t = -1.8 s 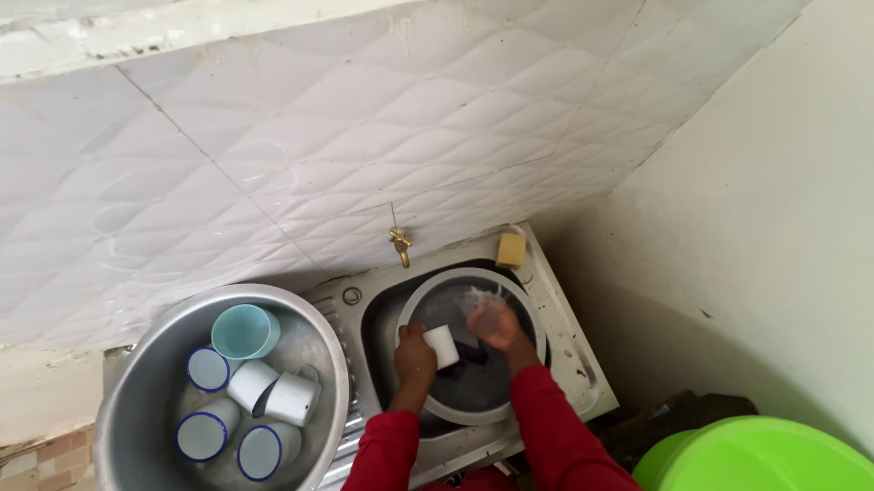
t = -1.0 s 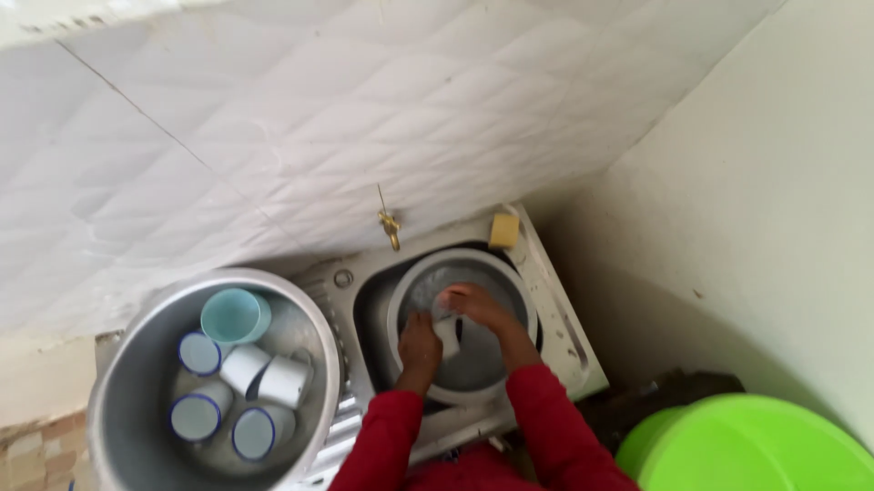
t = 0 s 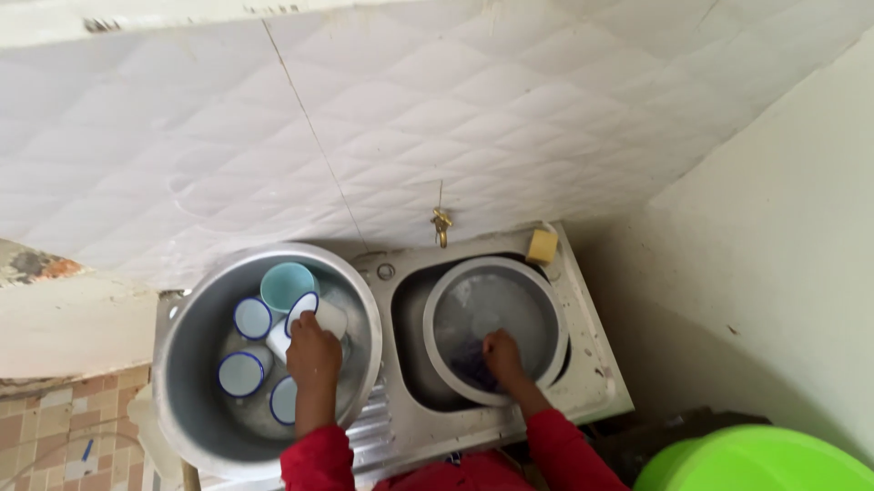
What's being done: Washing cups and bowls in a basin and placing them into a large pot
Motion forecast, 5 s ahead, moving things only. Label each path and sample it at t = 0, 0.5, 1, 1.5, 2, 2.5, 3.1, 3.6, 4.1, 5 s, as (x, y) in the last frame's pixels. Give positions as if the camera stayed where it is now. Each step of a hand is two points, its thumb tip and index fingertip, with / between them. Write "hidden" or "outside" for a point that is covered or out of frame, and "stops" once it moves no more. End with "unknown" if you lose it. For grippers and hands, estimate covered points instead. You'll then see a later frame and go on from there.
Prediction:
white enamel mug with blue rim: (317, 318) (332, 313) (336, 320) stops
white enamel mug with blue rim: hidden hidden hidden (496, 349) (470, 333) (471, 311) (468, 308) (463, 314) (450, 324) (475, 327)
dark purple scouring pad: (474, 366) (493, 306) (481, 339) (498, 312) (488, 315) (474, 319) (469, 327) (487, 318) (462, 331) (499, 309)
left hand: (321, 334)/(315, 321) (338, 338)/(339, 331) (408, 318)/(406, 311) (485, 332)/(483, 335) (462, 331)/(463, 323) (453, 315)/(468, 316) (456, 309)/(475, 317) (483, 332)/(479, 326) (463, 344)/(469, 353) (486, 362)/(485, 327)
right hand: (487, 348)/(487, 353) (502, 315)/(502, 299) (488, 332)/(491, 336) (498, 317)/(496, 320) (501, 337)/(506, 329) (464, 329)/(472, 313) (476, 327)/(466, 318) (487, 326)/(488, 309) (459, 339)/(461, 325) (497, 292)/(486, 294)

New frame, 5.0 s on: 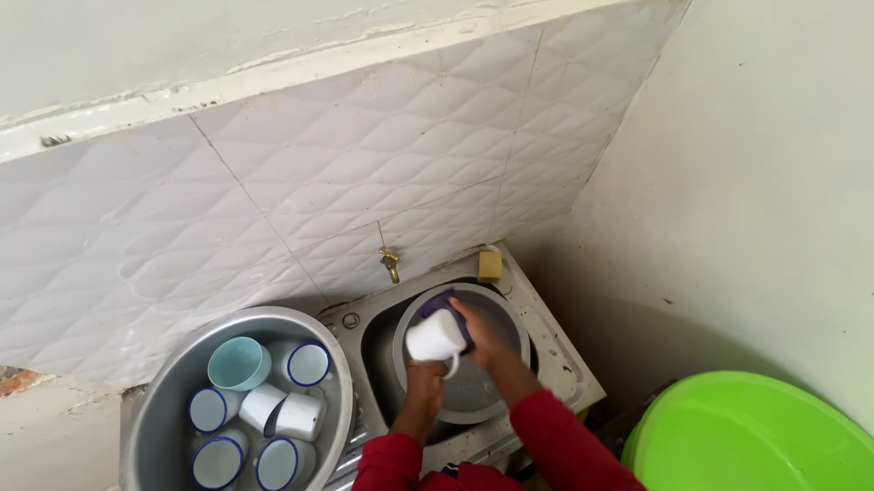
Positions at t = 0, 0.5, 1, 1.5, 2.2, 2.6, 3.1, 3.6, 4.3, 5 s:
white enamel mug with blue rim: (436, 338) (432, 373) (440, 379) (425, 371) (419, 360) (413, 347) (435, 342) (438, 334) (435, 345) (423, 361)
dark purple scouring pad: (449, 314) (432, 369) (459, 371) (448, 361) (430, 343) (429, 349) (432, 354) (436, 359) (434, 366) (433, 372)
left hand: (451, 368)/(445, 337) (413, 351)/(416, 351) (422, 369)/(431, 366) (384, 347)/(418, 350) (390, 339)/(409, 345) (400, 311)/(404, 330) (446, 314)/(442, 330) (436, 309)/(443, 312) (418, 345)/(425, 339) (414, 336)/(417, 337)
right hand: (447, 301)/(439, 306) (419, 345)/(420, 343) (445, 336)/(444, 336) (464, 375)/(465, 344) (429, 332)/(437, 312) (427, 375)/(419, 346) (415, 369)/(410, 349) (424, 349)/(423, 329) (462, 319)/(449, 326) (424, 390)/(420, 364)

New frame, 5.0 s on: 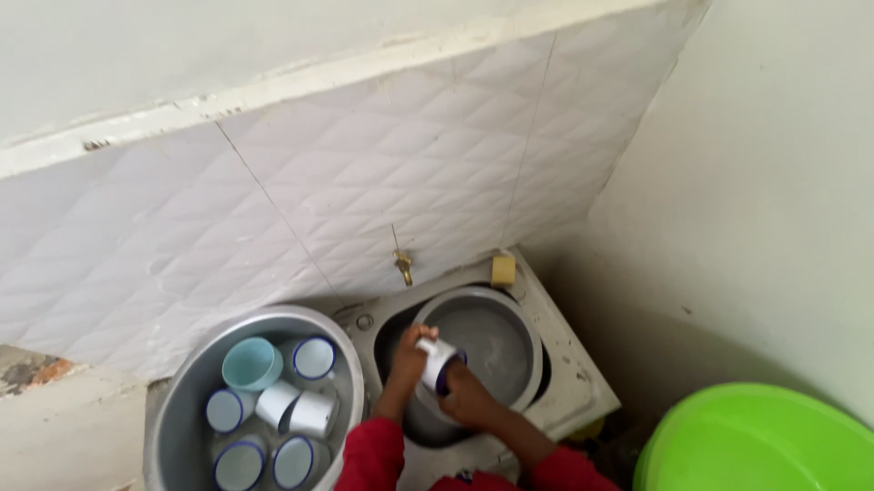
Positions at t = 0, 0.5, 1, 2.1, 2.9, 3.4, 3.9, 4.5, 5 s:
white enamel mug with blue rim: (438, 363) (460, 376) (432, 375) (448, 353) (453, 368) (433, 354) (437, 353) (287, 396) (325, 387)
dark purple scouring pad: (448, 374) (465, 342) hidden hidden hidden hidden hidden (467, 350) (472, 365)
left hand: (429, 338)/(433, 338) (436, 353)/(443, 341) (412, 372)/(415, 361) (441, 366)/(427, 350) (455, 368)/(447, 360) (444, 374)/(448, 376) (418, 356)/(418, 355) (308, 411)/(304, 405) (427, 358)/(427, 354)
right hand: (439, 392)/(435, 365) (446, 363)/(458, 361) (466, 357)/(474, 349) (462, 335)/(463, 337) (490, 322)/(486, 326) (443, 336)/(438, 350) (466, 355)/(472, 344) (478, 374)/(487, 353) (469, 357)/(465, 343)

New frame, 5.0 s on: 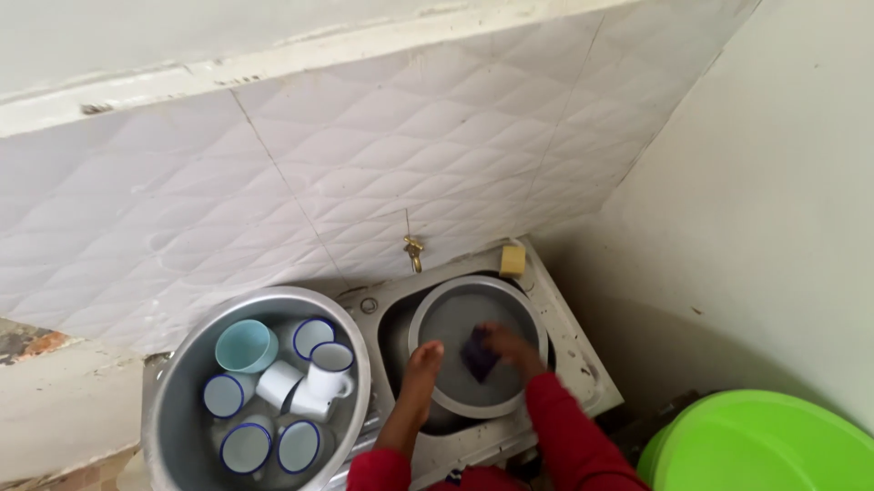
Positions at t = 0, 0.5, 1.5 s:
dark purple scouring pad: (479, 355) (470, 329) hidden
yellow soap bar: (512, 259) (516, 252) (448, 322)
left hand: (440, 347)/(438, 342) (459, 324)/(466, 322) (440, 322)/(458, 312)
right hand: (477, 347)/(473, 332) (513, 254)/(519, 255) (446, 313)/(450, 309)

